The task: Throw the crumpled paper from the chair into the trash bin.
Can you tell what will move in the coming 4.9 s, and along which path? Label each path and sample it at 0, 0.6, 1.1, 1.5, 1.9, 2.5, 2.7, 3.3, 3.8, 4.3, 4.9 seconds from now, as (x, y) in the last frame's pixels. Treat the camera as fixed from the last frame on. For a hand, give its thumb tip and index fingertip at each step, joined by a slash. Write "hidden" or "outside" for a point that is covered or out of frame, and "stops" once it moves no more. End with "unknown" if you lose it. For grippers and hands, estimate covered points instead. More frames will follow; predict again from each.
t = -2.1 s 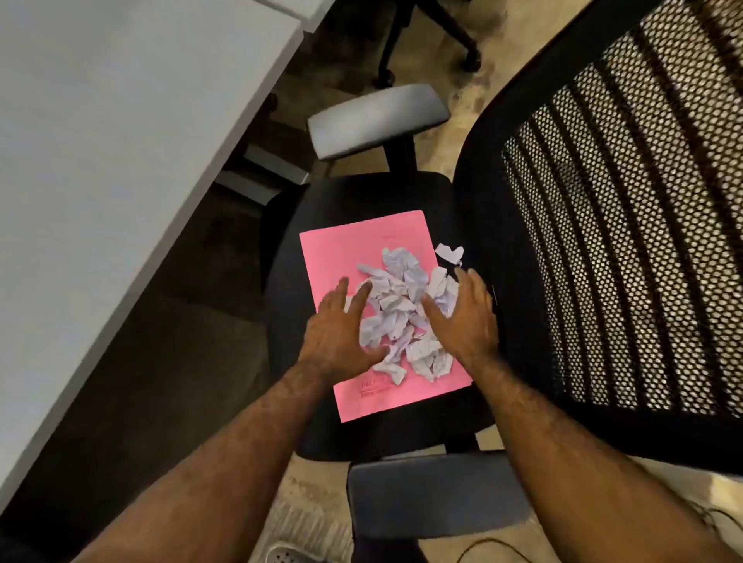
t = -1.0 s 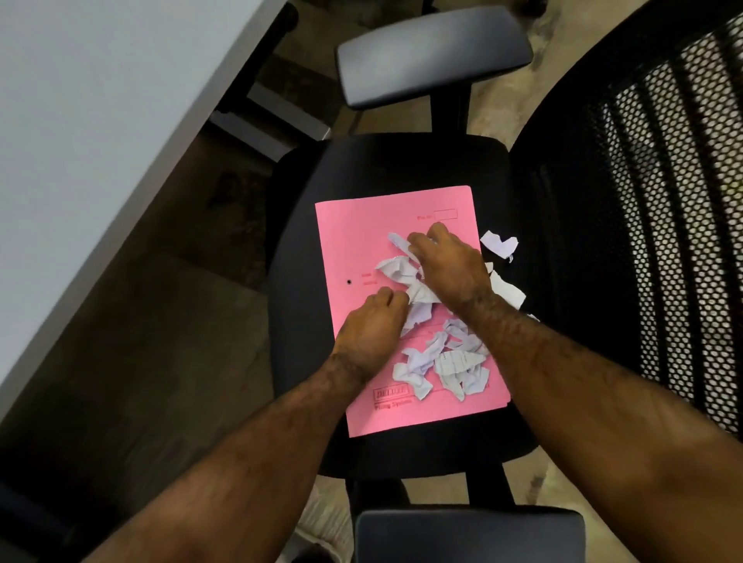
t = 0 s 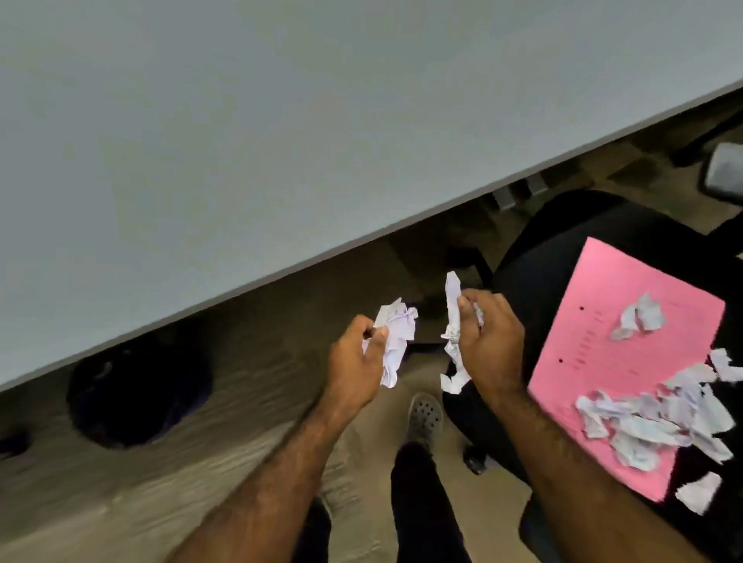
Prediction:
crumpled white paper wad: (395, 335) (117, 445) (104, 417) hidden hidden hidden hidden hidden hidden hidden hidden
long crumpled white paper strip: (454, 332) (141, 437) (108, 405) hidden hidden hidden hidden hidden hidden hidden hidden
small crumpled white paper: (596, 414) (596, 414) (596, 414) (596, 414) (596, 414) (596, 414) (596, 414) (596, 414) (596, 414) (642, 417) (613, 376)
bunch of white paper scraps: (700, 409) (700, 409) (700, 409) (700, 409) (700, 409) (700, 409) (700, 409) (700, 409) (700, 409) (682, 384) (729, 363)
left hand: (381, 327)/(379, 342) (101, 447)/(103, 458) (98, 428)/(96, 428) (119, 420)/(112, 414) (94, 454)/(82, 448) (158, 436)/(156, 401) (257, 413)/(251, 365) (560, 420)/(563, 344) (634, 456)/(662, 395) (626, 442)/(630, 418) (613, 391)/(607, 387)
right hand: (466, 302)/(462, 297) (142, 406)/(143, 405) (95, 389)/(102, 387) (118, 404)/(123, 388) (99, 440)/(107, 415) (163, 415)/(193, 371) (261, 384)/(291, 342) (624, 377)/(677, 364) (706, 417)/outside (663, 367)/(701, 370) (728, 363)/(725, 371)

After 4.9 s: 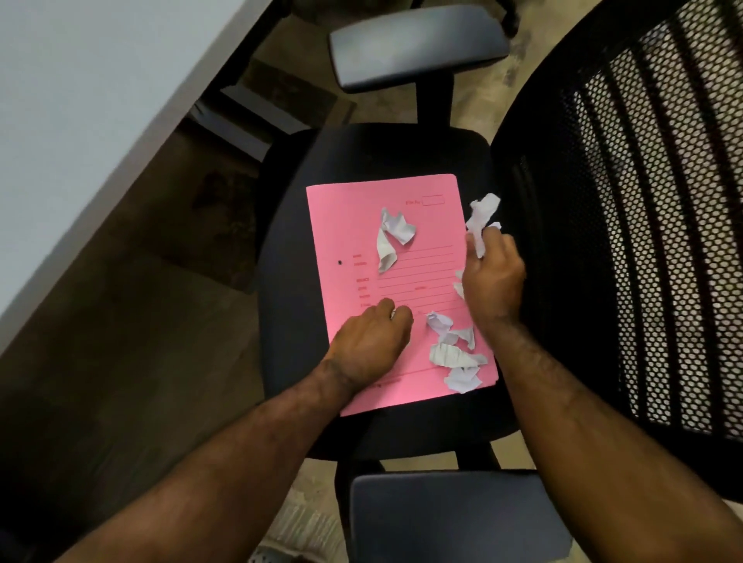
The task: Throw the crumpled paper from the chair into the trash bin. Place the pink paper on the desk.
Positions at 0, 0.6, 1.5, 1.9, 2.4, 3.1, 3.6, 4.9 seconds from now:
small crumpled white paper: (394, 313) (137, 491) hidden hidden hidden hidden hidden hidden
bunch of white paper scraps: (478, 232) (200, 380) outside outside hidden hidden hidden hidden
crumpled lined paper pieces: (456, 354) (456, 354) (456, 354) (456, 354) (456, 354) (456, 354) (456, 354) (428, 318)
left hand: (405, 324)/(399, 324) (83, 502)/(92, 520) outside outside outside outside outside (416, 254)/(407, 229)
right hand: (470, 238)/(475, 244) (163, 397)/(185, 399) outside outside outside outside outside/(137, 506) (425, 334)/(431, 323)

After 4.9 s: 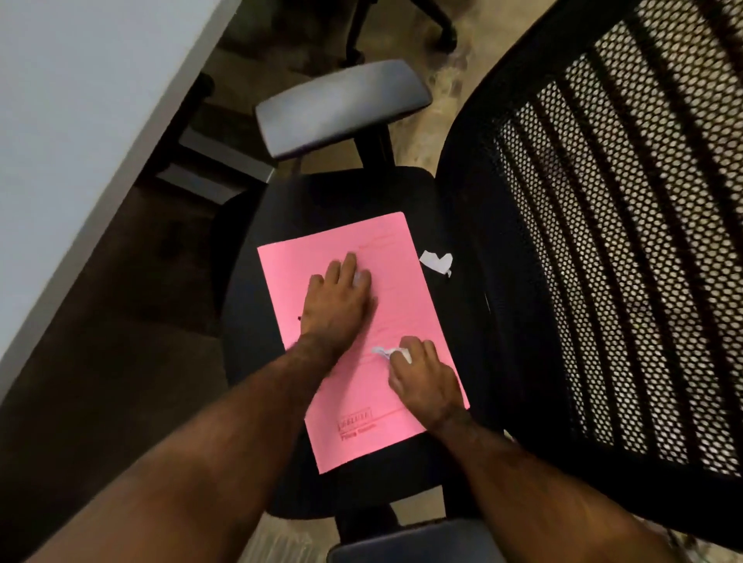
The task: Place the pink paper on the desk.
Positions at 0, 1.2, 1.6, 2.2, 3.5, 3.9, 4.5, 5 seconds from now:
twisted white paper scrap: (356, 279) hidden hidden (152, 506) hidden hidden hidden hidden
crumpled lined paper pieces: (396, 354) (448, 246) (442, 238) (162, 428) hidden hidden hidden hidden
small torn white paper scrap: (437, 262) (453, 238) (442, 237) (160, 425) hidden hidden hidden hidden
left hand: (373, 298)/(361, 274) (346, 310)/(340, 309) (336, 314)/(326, 318) (136, 498)/(145, 509) outside outside outside outside
right hand: (394, 373)/(397, 361) (449, 248)/(463, 239) (444, 241)/(455, 235) (168, 422)/(185, 418) outside outside outside outside

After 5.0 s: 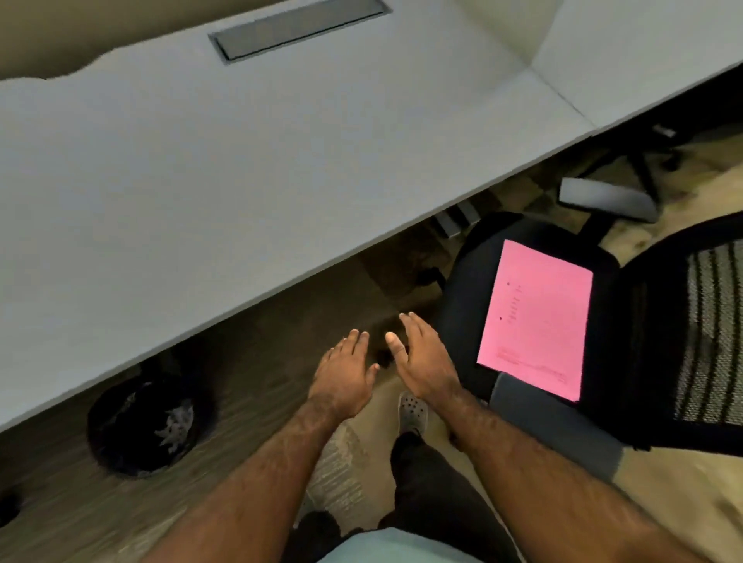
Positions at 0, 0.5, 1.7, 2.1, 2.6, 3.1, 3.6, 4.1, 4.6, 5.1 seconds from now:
pink paper folder: (537, 317) (537, 317) (549, 292) (455, 207) (227, 165) (156, 104) (167, 88) stops
left hand: (378, 363)/(364, 329) (505, 328)/(496, 303) (504, 289)/(518, 261) (404, 216)/(401, 192) (154, 206)/(121, 169) (113, 145)/(73, 129) (137, 114)/(110, 107) (154, 123)/(125, 107) (136, 118)/(102, 108) (122, 163)/(82, 148)
right hand: (390, 332)/(403, 314) (538, 334)/(560, 333) (581, 353)/(597, 344) (501, 275)/(516, 243) (293, 208)/(313, 167) (219, 112)/(233, 80) (211, 82)/(221, 64) (201, 103)/(217, 79) (196, 97)/(214, 75) (195, 145)/(221, 115)

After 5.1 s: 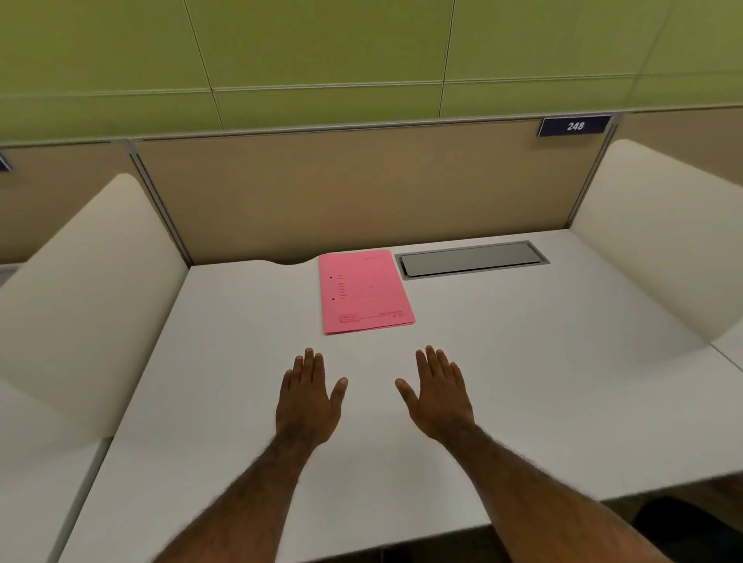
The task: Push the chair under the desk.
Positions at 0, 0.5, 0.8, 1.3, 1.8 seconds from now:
left hand: (341, 378)/(313, 353) (354, 482)/(313, 433) outside outside unknown
right hand: (401, 378)/(423, 350) (447, 495)/(470, 439) outside/(536, 534) outside unknown

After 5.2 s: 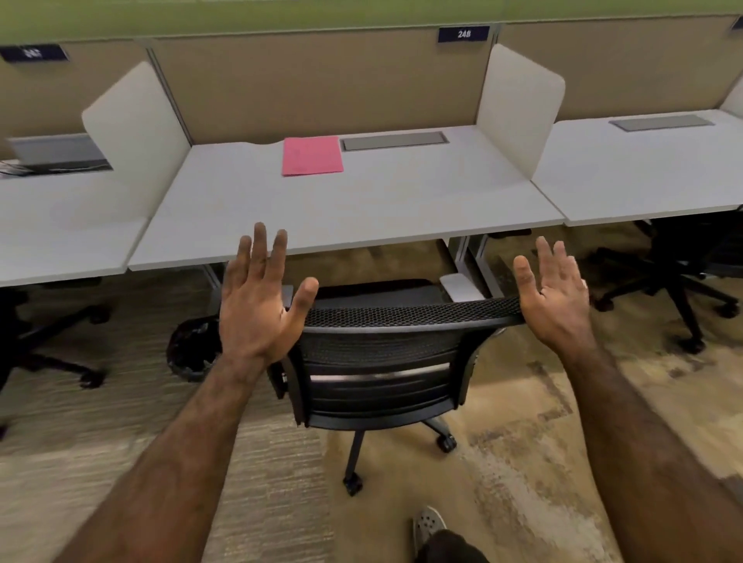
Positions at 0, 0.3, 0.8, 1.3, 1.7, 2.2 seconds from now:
black mesh office chair: (381, 360) (357, 317) (349, 246) (343, 217) (336, 216) (326, 226)
left hand: (310, 281)/(280, 232) (291, 238)/(262, 198) (288, 182)/(261, 151) (280, 163)/(257, 136) (272, 159)/(249, 140) (267, 157)/(255, 173)
right hand: (521, 263)/(542, 239) (467, 217)/(486, 203) (418, 170)/(435, 173) (400, 152)/(416, 156) (393, 149)/(409, 154) (377, 150)/(389, 156)

